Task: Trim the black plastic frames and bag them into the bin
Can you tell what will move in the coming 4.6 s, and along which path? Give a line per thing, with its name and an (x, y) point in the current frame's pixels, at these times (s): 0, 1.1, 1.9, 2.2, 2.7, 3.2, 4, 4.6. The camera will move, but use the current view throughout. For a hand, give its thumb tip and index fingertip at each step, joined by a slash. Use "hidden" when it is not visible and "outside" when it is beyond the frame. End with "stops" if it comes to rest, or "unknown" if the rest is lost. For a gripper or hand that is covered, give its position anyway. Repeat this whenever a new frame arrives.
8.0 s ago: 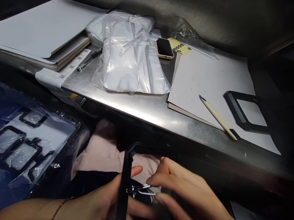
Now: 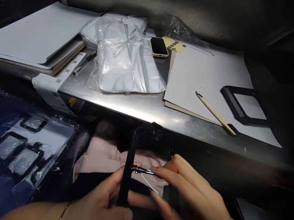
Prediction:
black plastic frame: (145, 172) (110, 189) (119, 193) (119, 194) stops
metal nail clipper: (143, 172) (195, 102) stops
cream-handled craft knife: (216, 113) (212, 107) (151, 164) (143, 177) (140, 173) (143, 174) (145, 181) (147, 176)
left hand: (137, 210)/(146, 168) (125, 152)/(127, 156) (119, 166)/(127, 163) (119, 168)/(129, 161) (118, 167)/(128, 155) (119, 169)/(129, 157) (122, 171)/(123, 175) (121, 169)/(130, 158)
right hand: (159, 188)/(151, 172) (215, 112)/(217, 108) (154, 172)/(145, 163) (163, 200)/(150, 168) (164, 188)/(144, 168) (166, 189)/(145, 169) (165, 197)/(146, 176) (170, 195)/(149, 173)

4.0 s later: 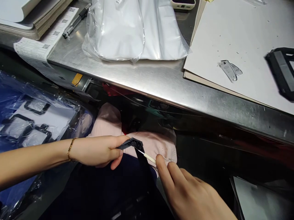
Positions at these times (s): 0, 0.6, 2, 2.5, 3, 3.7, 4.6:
black plastic frame: (125, 177) (125, 176) (125, 175) (125, 175) (125, 172) (125, 172) (121, 172)
cream-handled craft knife: (156, 163) (160, 159) (161, 160) (158, 158) (169, 161) (228, 91) (228, 91)
left hand: (129, 152)/(130, 156) (127, 150)/(137, 139) (128, 148)/(137, 141) (129, 148)/(138, 141) (127, 148)/(137, 138) (123, 145)/(134, 141) (123, 145)/(132, 145)
right hand: (178, 180)/(156, 158) (187, 178)/(161, 155) (192, 184)/(159, 158) (188, 180)/(158, 157) (187, 172)/(167, 166) (141, 143)/(137, 142) (153, 152)/(148, 152)

